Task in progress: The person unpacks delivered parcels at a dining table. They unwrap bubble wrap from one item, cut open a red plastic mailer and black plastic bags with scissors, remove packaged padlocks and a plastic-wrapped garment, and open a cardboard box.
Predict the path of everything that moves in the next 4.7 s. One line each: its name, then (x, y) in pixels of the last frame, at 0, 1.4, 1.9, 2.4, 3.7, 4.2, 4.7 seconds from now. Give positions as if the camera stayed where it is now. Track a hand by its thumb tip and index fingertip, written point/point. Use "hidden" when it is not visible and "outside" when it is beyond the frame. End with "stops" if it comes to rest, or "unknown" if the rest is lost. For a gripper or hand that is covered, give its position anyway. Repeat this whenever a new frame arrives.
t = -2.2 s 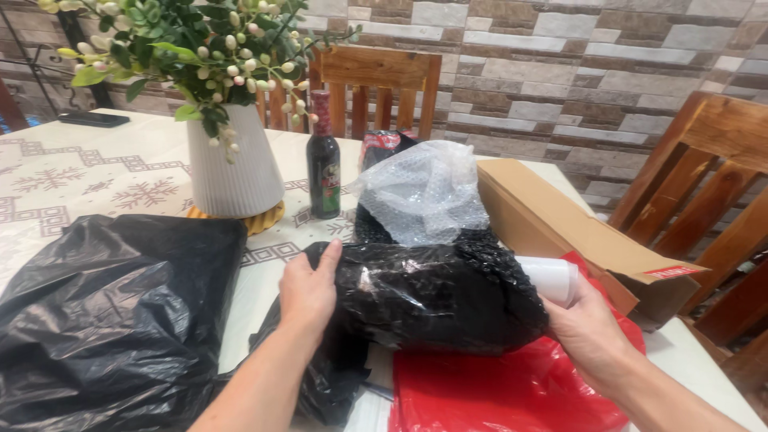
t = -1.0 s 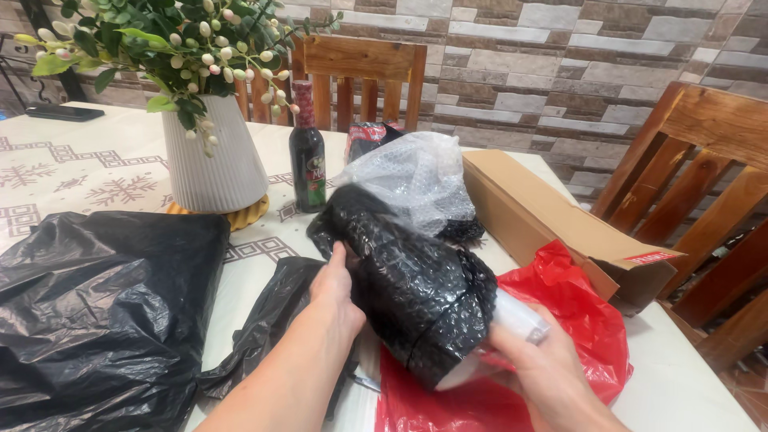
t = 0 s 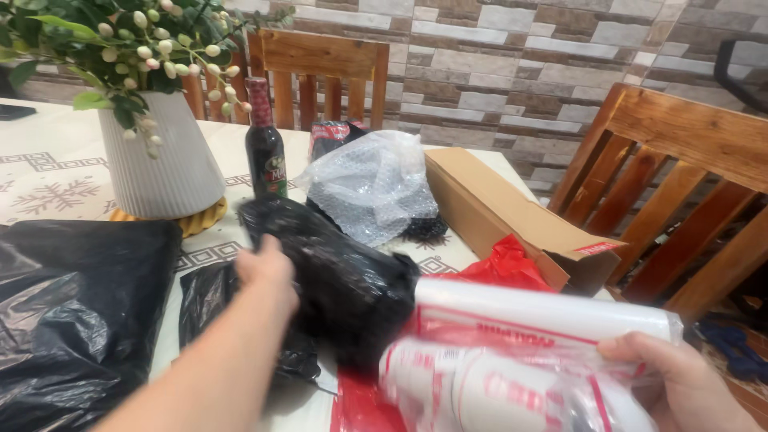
black bubble wrap sleeve: (336, 282) (296, 255) (296, 255) (296, 255) (296, 255) (296, 255) (385, 342)
clear bag of white plumbing parts: (522, 360) (501, 315) (462, 287) (440, 306) (439, 308) (456, 303) (456, 267)
left hand: (272, 240)/(255, 252) (447, 239)/(453, 228) (382, 234)/(390, 214) (364, 258)/(370, 217) (375, 202)/(388, 246) (395, 200)/(409, 222) (396, 294)/(397, 291)
right hand: (613, 350)/(605, 335) (558, 310)/(517, 322) (519, 304)/(499, 275) (489, 286)/(466, 281) (482, 244)/(440, 258) (497, 271)/(456, 280) (502, 234)/(463, 241)

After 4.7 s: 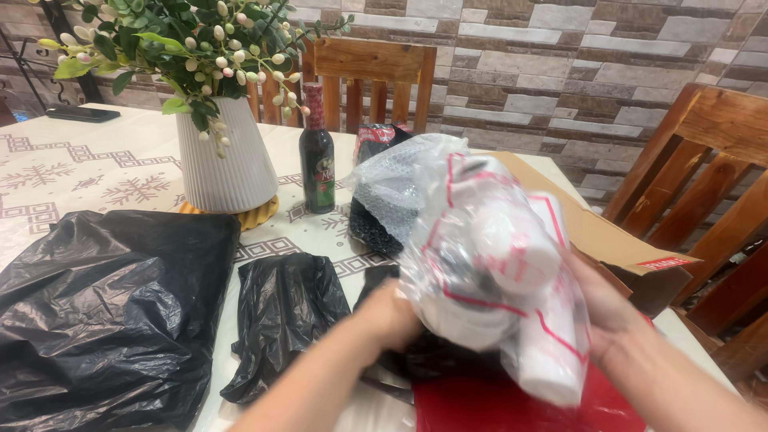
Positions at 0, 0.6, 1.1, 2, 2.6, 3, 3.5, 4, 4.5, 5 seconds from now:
black bubble wrap sleeve: (426, 342) (454, 309) (454, 309) (454, 309) (454, 309) (454, 309) (454, 309) (522, 352) (585, 360) (535, 361)
clear bag of white plumbing parts: (498, 270) (338, 213) (302, 212) (295, 229) (283, 232) (292, 234) stops
small black mailer with white label: (286, 318) (286, 318) (286, 318) (275, 319) (360, 310) (429, 287) (455, 268) (402, 272) (434, 253) (412, 293)
left hand: (436, 295)/(435, 292) (311, 196)/(325, 197) (260, 184)/(263, 188) (284, 228)/(254, 225) (268, 240)/(222, 220) (363, 255)/(360, 286) (408, 245)/(400, 255) (369, 248)/(363, 261) (373, 221)/(378, 241) (368, 272)/(355, 279)
right hand: (549, 238)/(506, 244) (392, 184)/(381, 195) (368, 227)/(372, 222) (329, 356)/(313, 319) (420, 270)/(408, 258) (471, 256)/(450, 249) (545, 246)/(537, 235) (568, 314)/(568, 283) (502, 359)/(509, 332) (581, 345)/(607, 311)

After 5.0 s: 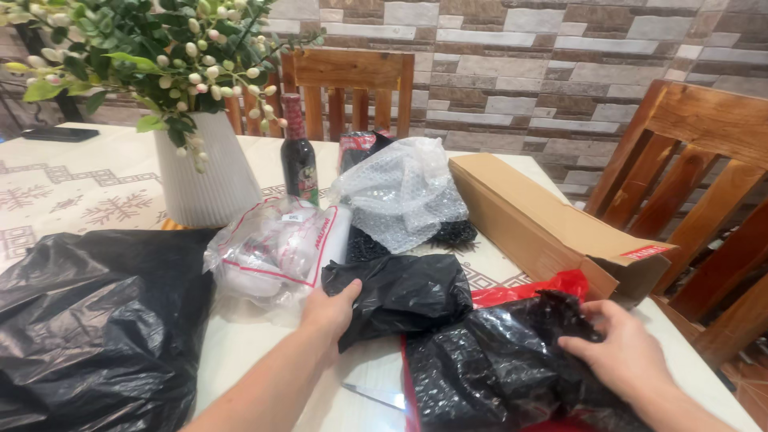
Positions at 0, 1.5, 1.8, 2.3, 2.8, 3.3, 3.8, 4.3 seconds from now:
black bubble wrap sleeve: (522, 360) (556, 358) stops
small black mailer with white label: (398, 298) (389, 250) (379, 272) (419, 294) (434, 300) (408, 325) (421, 315) (416, 344)
green-handled scissors: (374, 397) (360, 367) (483, 287) (515, 370) stops
left hand: (354, 279)/(342, 286) (301, 248)/(327, 255) (303, 245)/(319, 252) (336, 293)/(362, 300) (366, 283)/(380, 319) (342, 300)/(337, 340) (410, 330)/(383, 276) (412, 306)/(408, 306)
right hand: (568, 341)/(591, 306) (377, 389)/(378, 363) (474, 272)/(475, 263) (493, 293)/(494, 273) (504, 292)/(494, 300) (478, 286)/(474, 270) (460, 311)/(471, 290) (451, 291)/(452, 305)

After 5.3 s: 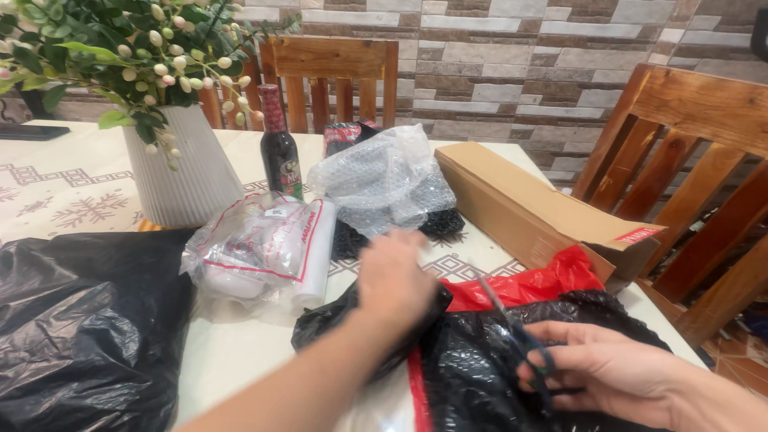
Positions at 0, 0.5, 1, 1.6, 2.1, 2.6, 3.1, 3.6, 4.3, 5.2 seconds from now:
small black mailer with white label: (360, 324) (360, 311) (356, 315) (355, 313) (354, 324) (365, 334) (356, 341) (404, 330) (387, 335) (384, 349)
green-handled scissors: (518, 336) (531, 343) (514, 336) (513, 334) (473, 324) (474, 324) (469, 327) (531, 334) (510, 375) (510, 375)
left hand: (427, 275)/(417, 253) (441, 296)/(434, 291) (433, 295)/(429, 290) (434, 286)/(430, 283) (433, 294)/(429, 292) (450, 324)/(446, 323) (439, 301)/(418, 297) (413, 296)/(400, 278) (335, 313)/(302, 309) (319, 319)/(314, 319)
right hand: (529, 352)/(519, 342) (544, 346)/(508, 362) (536, 317)/(492, 363) (535, 320)/(490, 360) (488, 302)/(458, 346) (481, 286)/(465, 322) (471, 299)/(464, 322) (527, 355)/(544, 327) (465, 313)/(464, 305) (413, 355)/(406, 335)

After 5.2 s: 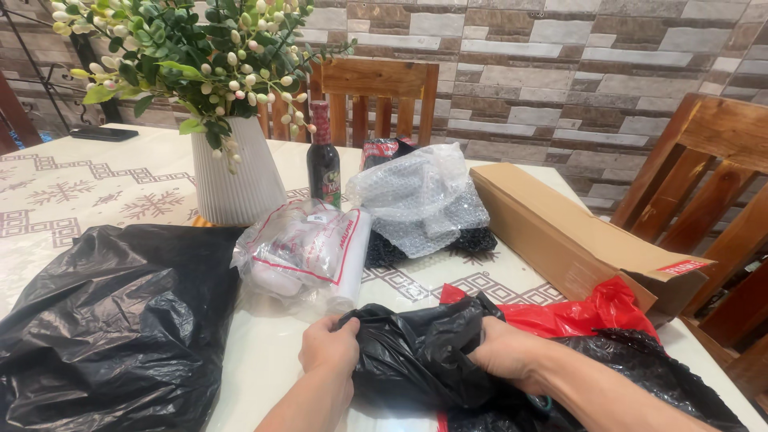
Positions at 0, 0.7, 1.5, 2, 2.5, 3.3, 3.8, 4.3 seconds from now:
small black mailer with white label: (420, 354) (422, 342) (406, 384) stops
green-handled scissors: (542, 402) (542, 402) hidden hidden (547, 374) (564, 360) (554, 401) (554, 409)
small black bubble-wrapped bundle: hidden hidden (460, 317) (445, 324) (476, 336) (412, 327) (411, 331) (412, 334)
left hand: (354, 322)/(348, 321) (350, 308)/(342, 308) (431, 265)/(466, 289) (414, 285)/(433, 287) (482, 337)/(485, 306) (481, 330)/(477, 311) (481, 322)/(479, 317) (489, 340)/(492, 333)
right hand: (444, 366)/(438, 346) (470, 317)/(466, 304) (495, 362)/(487, 339) (476, 357)/(479, 322) (555, 381)/(571, 368) (583, 389)/(552, 380) (578, 398)/(544, 423) (576, 405)/outside

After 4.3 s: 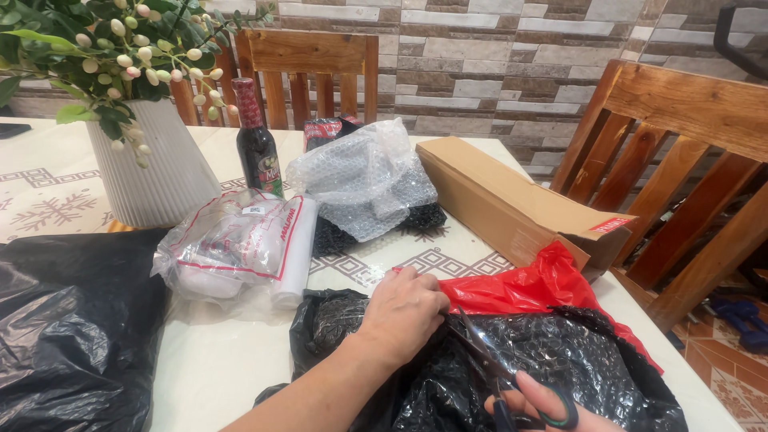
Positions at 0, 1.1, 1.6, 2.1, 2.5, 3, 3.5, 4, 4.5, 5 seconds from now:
green-handled scissors: (504, 378) (468, 361) (470, 351) (493, 361) (471, 351) (469, 354) (482, 351) (491, 337) (493, 353) hidden
small black bubble-wrapped bundle: (360, 324) (351, 325) (351, 324) (356, 324) (359, 325) (370, 324) (369, 321) (363, 319) (371, 321) (383, 326)
left hand: (439, 320)/(441, 312) (421, 302)/(420, 295) (418, 300)/(417, 292) (438, 312)/(427, 296) (426, 303)/(422, 293) (404, 292)/(403, 282) (402, 286)/(394, 279) (417, 300)/(405, 291) (403, 299)/(412, 290) (429, 318)/(423, 294)
right hand: (525, 369)/(495, 402) (470, 359)/(456, 373) (473, 345)/(461, 365) (518, 355)/(490, 377) (486, 340)/(468, 361) (471, 353)/(460, 370) (489, 356)/(484, 369) (490, 366)/(509, 339) (449, 296)/(457, 286) (449, 303)/(446, 301)

